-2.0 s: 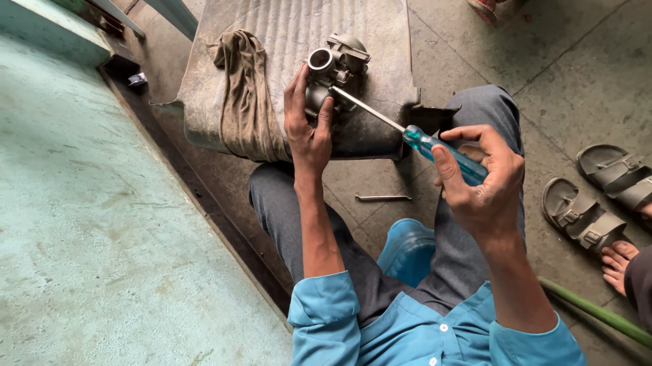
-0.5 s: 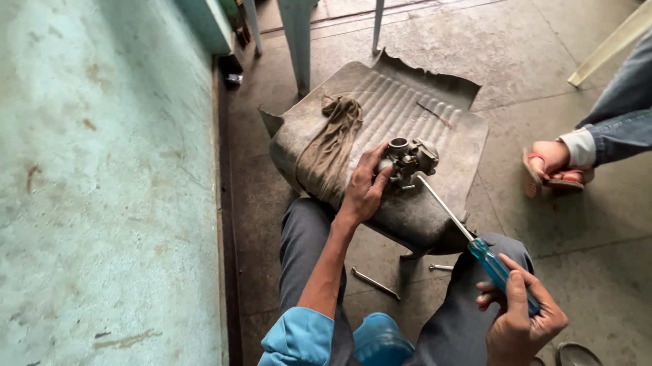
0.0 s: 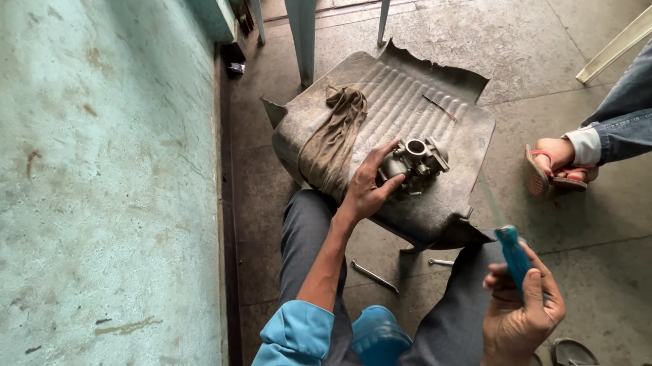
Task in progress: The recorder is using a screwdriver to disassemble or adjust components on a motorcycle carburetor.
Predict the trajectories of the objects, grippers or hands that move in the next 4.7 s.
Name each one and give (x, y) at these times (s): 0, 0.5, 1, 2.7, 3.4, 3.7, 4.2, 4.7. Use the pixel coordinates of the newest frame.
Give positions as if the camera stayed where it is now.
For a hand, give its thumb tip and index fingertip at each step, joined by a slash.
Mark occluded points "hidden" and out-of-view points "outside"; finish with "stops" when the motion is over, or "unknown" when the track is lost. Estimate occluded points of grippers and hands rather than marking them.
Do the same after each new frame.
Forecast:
blue-handled screwdriver: (505, 234) (503, 228) (428, 232) hidden outside (423, 319) (437, 307) (431, 260)
metal motorcycle carburetor: (413, 165) (410, 161) (394, 163) (394, 163) (394, 163) (394, 163) (394, 163) (390, 159)
left hand: (401, 174)/(396, 140) (403, 180)/(391, 139) (431, 235)/(450, 243) unknown
right hand: (532, 268)/(516, 253) (481, 271)/(492, 240) (432, 274)/(437, 250) unknown

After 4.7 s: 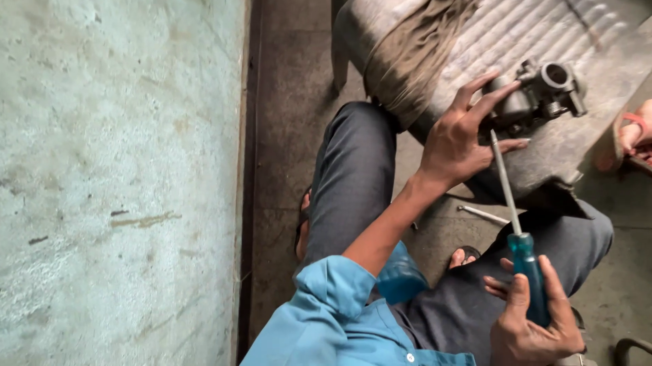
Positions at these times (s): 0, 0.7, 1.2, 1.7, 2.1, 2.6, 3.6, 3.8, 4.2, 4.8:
blue-handled screwdriver: (519, 234) (513, 222) (519, 219) (534, 215) (533, 212) (540, 208) (552, 221) (552, 219) (554, 223) (541, 214)
metal motorcycle carburetor: (535, 96) (531, 96) (531, 96) (539, 97) (535, 92) (543, 89) (567, 104) (564, 103) stops
left hand: (525, 150)/(514, 85) (523, 148)/(514, 86) (525, 149)/(516, 84) (530, 132)/(494, 70) (531, 131)/(496, 68) (533, 127)/(496, 59) (559, 131)/(504, 71) stops
right hand: (522, 276)/(538, 260) (522, 260)/(525, 246) (531, 259)/(541, 251) (535, 247)/(557, 229) (543, 243)/(553, 220) (547, 241)/(567, 222) (554, 239)/(568, 220) (552, 238)/(565, 218) (556, 240)/(571, 220) (566, 227)/(530, 225)

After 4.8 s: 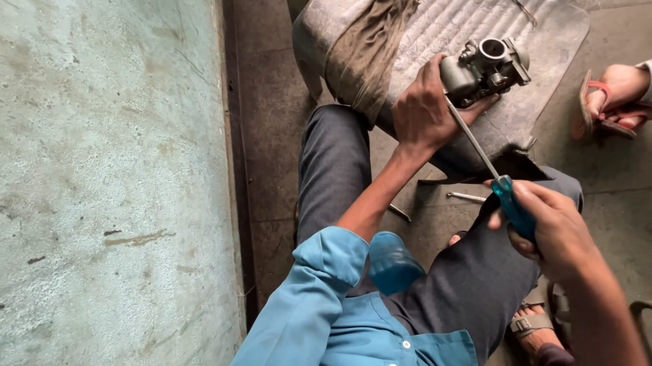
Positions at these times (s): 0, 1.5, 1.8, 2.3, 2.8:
blue-handled screwdriver: (495, 175) (496, 175) (496, 175) (497, 174) (516, 191)
right hand: (517, 182)/(488, 187) (496, 203)/(518, 177) (496, 200)/(520, 176) (497, 195)/(511, 180) (518, 217)/(519, 204)

